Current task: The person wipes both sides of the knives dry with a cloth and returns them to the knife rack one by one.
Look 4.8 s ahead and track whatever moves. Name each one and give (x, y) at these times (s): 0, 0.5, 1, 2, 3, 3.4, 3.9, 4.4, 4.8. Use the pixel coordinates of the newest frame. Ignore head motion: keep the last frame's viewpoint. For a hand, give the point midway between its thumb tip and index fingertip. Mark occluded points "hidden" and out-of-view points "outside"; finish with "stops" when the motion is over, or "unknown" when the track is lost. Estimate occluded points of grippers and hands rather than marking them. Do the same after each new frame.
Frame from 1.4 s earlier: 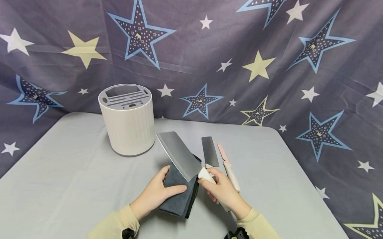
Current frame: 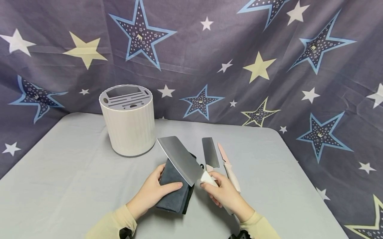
large cleaver with white handle: (198, 173) (199, 174) (200, 175) hidden (203, 179) (203, 179) (201, 177) (199, 175) (198, 173)
folded dark gray cloth: (176, 183) (174, 182) (171, 179) (167, 175) (163, 171) (164, 173) (166, 175) (168, 178) (171, 181)
left hand: (173, 172) (172, 171) (169, 170) (164, 167) (160, 164) (162, 167) (163, 168) (166, 171) (169, 172)

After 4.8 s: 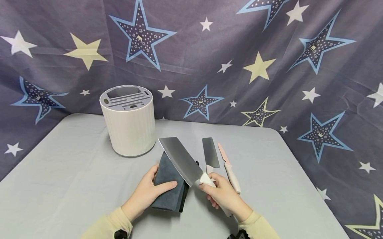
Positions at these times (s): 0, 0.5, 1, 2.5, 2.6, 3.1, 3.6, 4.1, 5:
large cleaver with white handle: (198, 173) (197, 171) (195, 165) (189, 154) (188, 154) (185, 155) (186, 157) (190, 155) (196, 147)
folded dark gray cloth: (171, 181) (173, 185) (173, 183) (168, 170) (168, 169) (172, 167) (175, 169) (178, 173) (185, 184)
left hand: (169, 172) (171, 174) (170, 174) (160, 164) (160, 163) (166, 163) (170, 164) (173, 169) (181, 179)
right hand: (196, 185) (195, 182) (191, 175) (186, 162) (186, 162) (181, 163) (181, 162) (185, 160) (192, 155)

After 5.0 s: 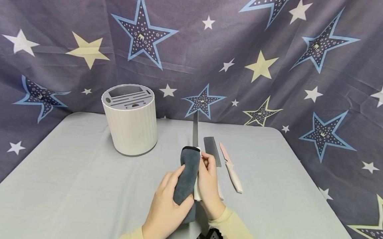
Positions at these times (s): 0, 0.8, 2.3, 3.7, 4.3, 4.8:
folded dark gray cloth: (187, 183) (193, 192) (183, 179) (179, 177) (180, 180) (180, 182)
left hand: (183, 178) (189, 186) (179, 171) (172, 170) (173, 172) (173, 174)
right hand: (194, 154) (200, 149) (191, 157) (193, 157) (192, 155) (195, 154)

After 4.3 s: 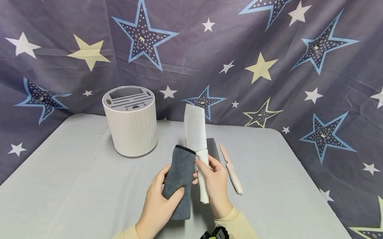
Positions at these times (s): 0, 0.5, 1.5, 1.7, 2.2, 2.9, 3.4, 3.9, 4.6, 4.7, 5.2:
large cleaver with white handle: (200, 148) (201, 148) (198, 150) (198, 151) (194, 151) (194, 151) (196, 148) (198, 145) stops
folded dark gray cloth: (180, 182) (180, 183) (179, 180) (180, 178) (180, 173) (181, 175) (183, 177) (185, 181) (187, 188) (187, 187) (186, 185)
left hand: (173, 174) (174, 175) (173, 172) (173, 170) (174, 167) (176, 168) (177, 170) (179, 174) (183, 179) (184, 179) (181, 175)

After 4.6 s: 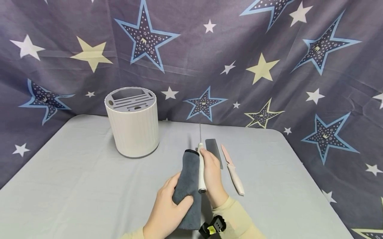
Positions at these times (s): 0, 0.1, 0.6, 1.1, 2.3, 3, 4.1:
large cleaver with white handle: (200, 142) (201, 142) (198, 143) (194, 144) (187, 119) (173, 114) (170, 96)
folded dark gray cloth: (189, 189) (189, 188) (187, 185) (183, 180) (178, 181) (179, 185) (179, 186)
left hand: (185, 180) (185, 179) (182, 175) (178, 171) (171, 172) (171, 177) (171, 177)
right hand: (193, 151) (193, 150) (191, 152) (188, 154) (190, 133) (186, 126) (194, 88)

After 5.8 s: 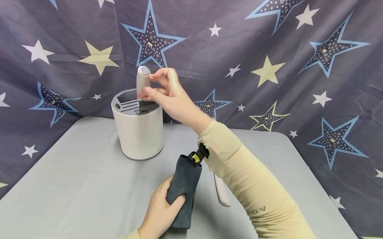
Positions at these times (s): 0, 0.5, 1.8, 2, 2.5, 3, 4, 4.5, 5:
large cleaver with white handle: (143, 98) (144, 102) (137, 111) stops
folded dark gray cloth: (184, 191) (184, 192) (184, 193) (184, 193) (185, 193) (184, 191) (177, 186) (174, 187) (172, 187)
left hand: (176, 181) (176, 181) (177, 183) (177, 183) (178, 183) (175, 181) (169, 177) (167, 177) (166, 177)
right hand: (148, 84) (142, 85) (136, 88) (136, 87) (142, 91) (161, 95) (202, 132) (208, 159) (213, 177)

